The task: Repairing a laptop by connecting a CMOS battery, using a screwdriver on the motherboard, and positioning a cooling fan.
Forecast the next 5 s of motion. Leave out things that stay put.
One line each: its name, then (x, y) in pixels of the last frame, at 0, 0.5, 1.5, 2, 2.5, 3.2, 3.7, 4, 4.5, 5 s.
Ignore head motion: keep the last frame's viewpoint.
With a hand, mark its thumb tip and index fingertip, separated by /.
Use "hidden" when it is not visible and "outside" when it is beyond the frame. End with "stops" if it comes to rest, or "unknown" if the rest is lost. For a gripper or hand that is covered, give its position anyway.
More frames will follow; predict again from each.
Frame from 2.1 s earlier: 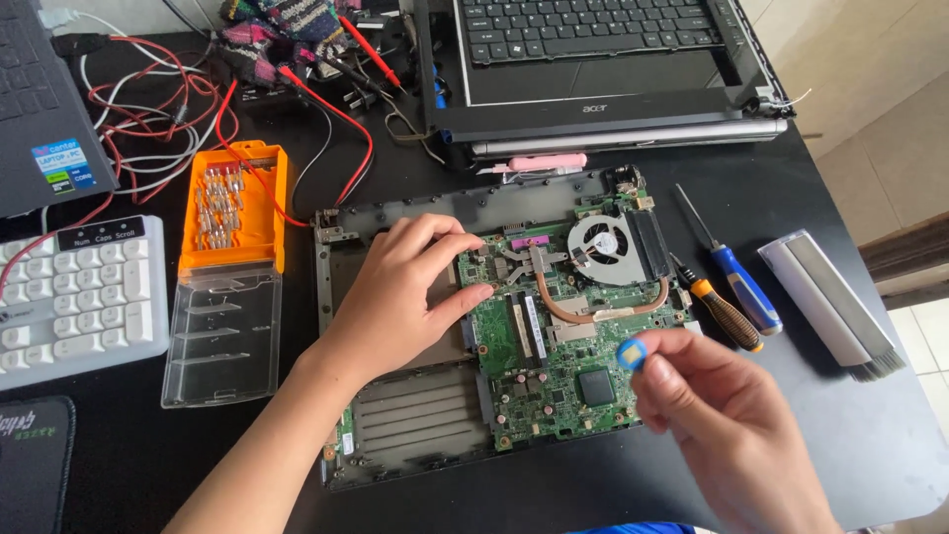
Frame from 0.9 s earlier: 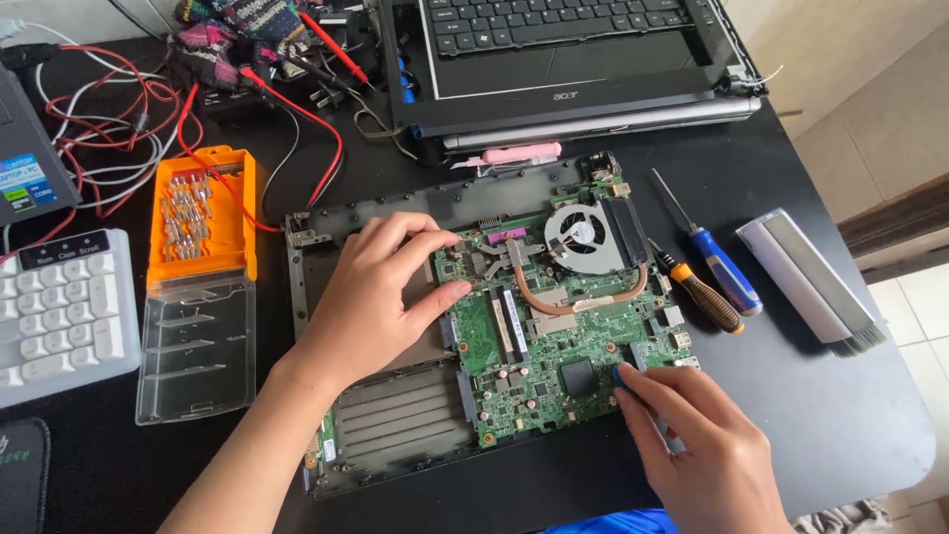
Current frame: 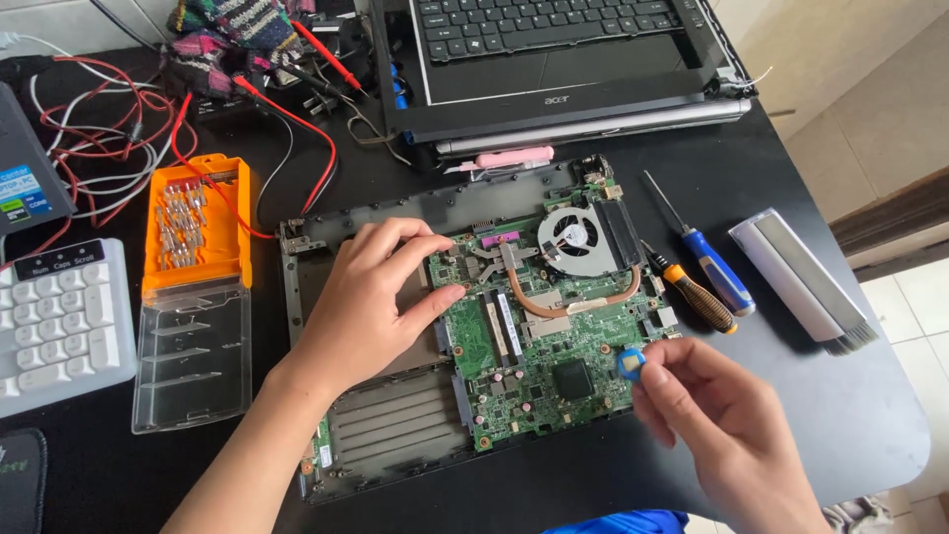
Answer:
blue coin-cell CMOS battery: (630, 363) (619, 374) (618, 378) (613, 407) (626, 385) (624, 369) (622, 370) (624, 367) (624, 368) (629, 384)
right hand: (648, 368)/(633, 379) (639, 376)/(621, 386) (630, 393)/(605, 382) (614, 426)/(606, 414) (635, 417)/(639, 397) (636, 398)/(633, 386) (638, 401)/(622, 387) (634, 406)/(627, 392) (653, 360)/(650, 342) (655, 363)/(641, 356)

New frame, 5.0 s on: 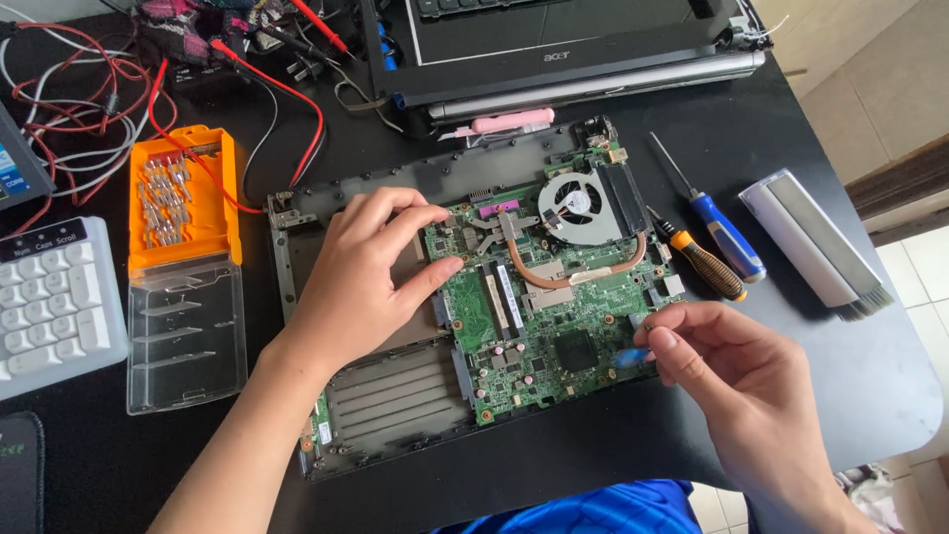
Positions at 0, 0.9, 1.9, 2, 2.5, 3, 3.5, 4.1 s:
blue coin-cell CMOS battery: (630, 357) (637, 321) (619, 344) stops
right hand: (658, 336)/(643, 329) (663, 352)/(658, 345) (622, 386)/(622, 373) (621, 388)/(620, 375) (631, 383)/(621, 361) (639, 364)/(633, 345) (632, 352)/(623, 335) (623, 341)/(632, 340)

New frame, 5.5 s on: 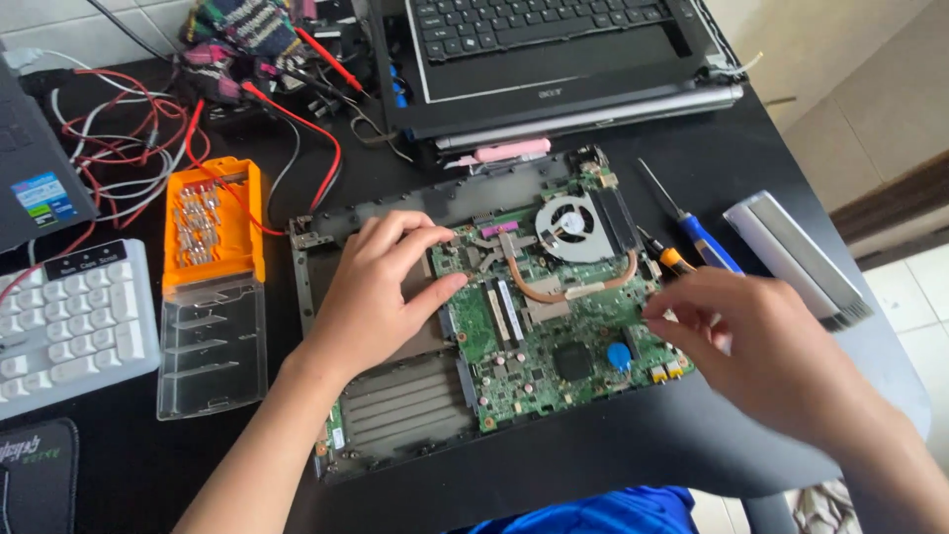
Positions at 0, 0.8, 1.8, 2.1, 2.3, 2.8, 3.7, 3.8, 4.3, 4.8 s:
right hand: (652, 327)/(651, 339) (662, 382)/(626, 365) (619, 358)/(613, 356) (618, 353)/(617, 353) (619, 351)/(618, 354) (625, 351)/(611, 342) (618, 350)/(614, 356) stops

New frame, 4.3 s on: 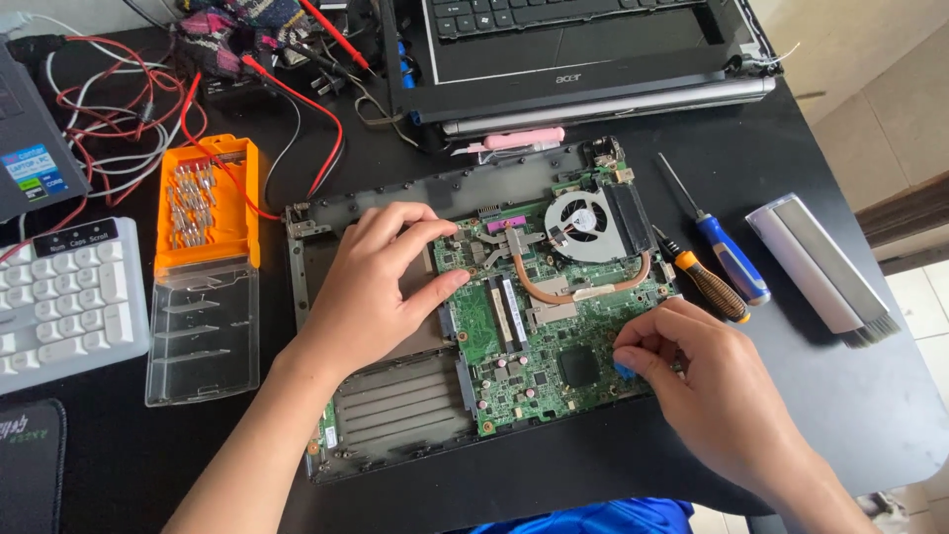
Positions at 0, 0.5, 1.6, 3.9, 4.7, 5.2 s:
blue and grey screwdriver: (724, 246) (724, 246) (724, 246) (613, 234) (535, 278) (536, 298)
left hand: (462, 277)/(455, 233) (462, 277)/(455, 235) (463, 278)/(454, 231) (595, 276)/(608, 268) (540, 311)/(550, 328) (533, 314)/(558, 318)

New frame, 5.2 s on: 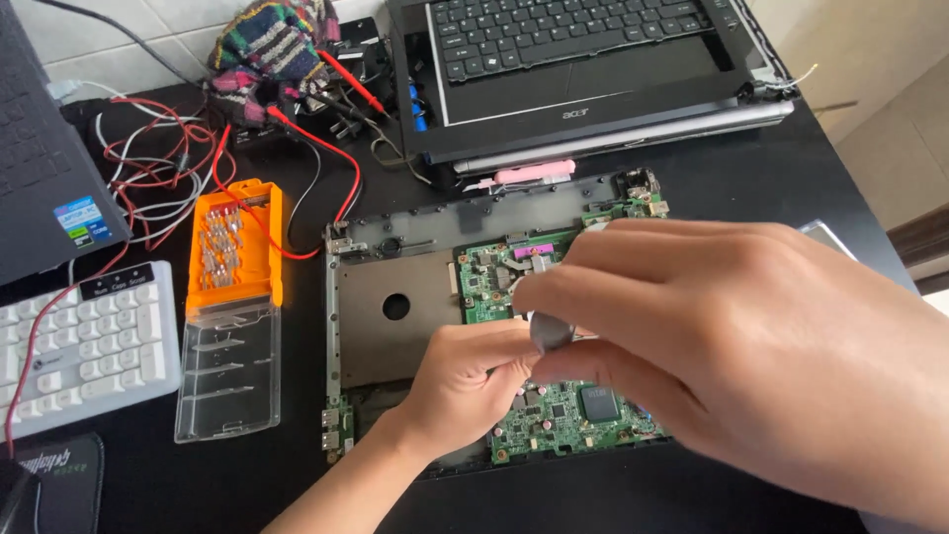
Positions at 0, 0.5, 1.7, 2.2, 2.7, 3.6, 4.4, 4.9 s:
blue and grey screwdriver: (549, 332) (552, 316) (585, 333) (584, 312) (594, 322) (578, 331) (564, 345) (578, 315)
left hand: (546, 347)/(572, 353) (549, 351)/(572, 357) (555, 356)/(567, 359) (558, 357)/(563, 363) (560, 358)/(579, 355) (568, 360)/(574, 352) (547, 355)/(525, 389) (556, 352)/(552, 377)

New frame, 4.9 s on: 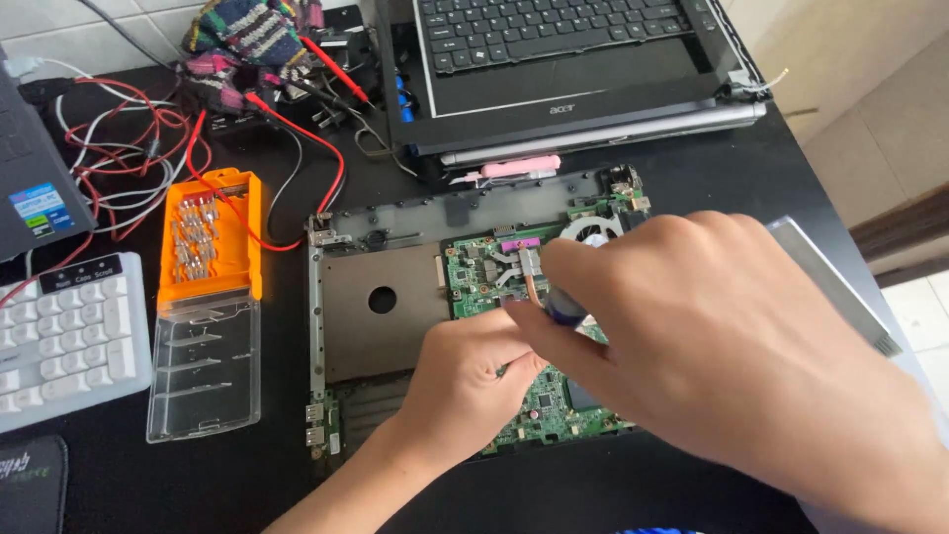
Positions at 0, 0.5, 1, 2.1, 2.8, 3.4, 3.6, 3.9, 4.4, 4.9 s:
blue and grey screwdriver: (562, 307) (584, 315) hidden hidden hidden (650, 245) (659, 232) (649, 231) (648, 230) (651, 238)
left hand: (542, 342)/(538, 367) (534, 350)/(568, 362) (547, 347)/(571, 347) (514, 352)/(541, 371) (548, 348)/(565, 360) (618, 305)/(578, 320) (624, 300)/(596, 309) (619, 288)/(650, 300) (615, 287)/(625, 300) (624, 275)/(590, 306)
right hand: (521, 310)/(619, 316) (648, 357)/(547, 350) (579, 324)/(610, 349) (639, 374)/(576, 379) (556, 323)/(583, 329) (635, 269)/(639, 237) (633, 251)/(646, 227) (626, 244)/(641, 225) (610, 250)/(640, 224) (599, 280)/(637, 202)

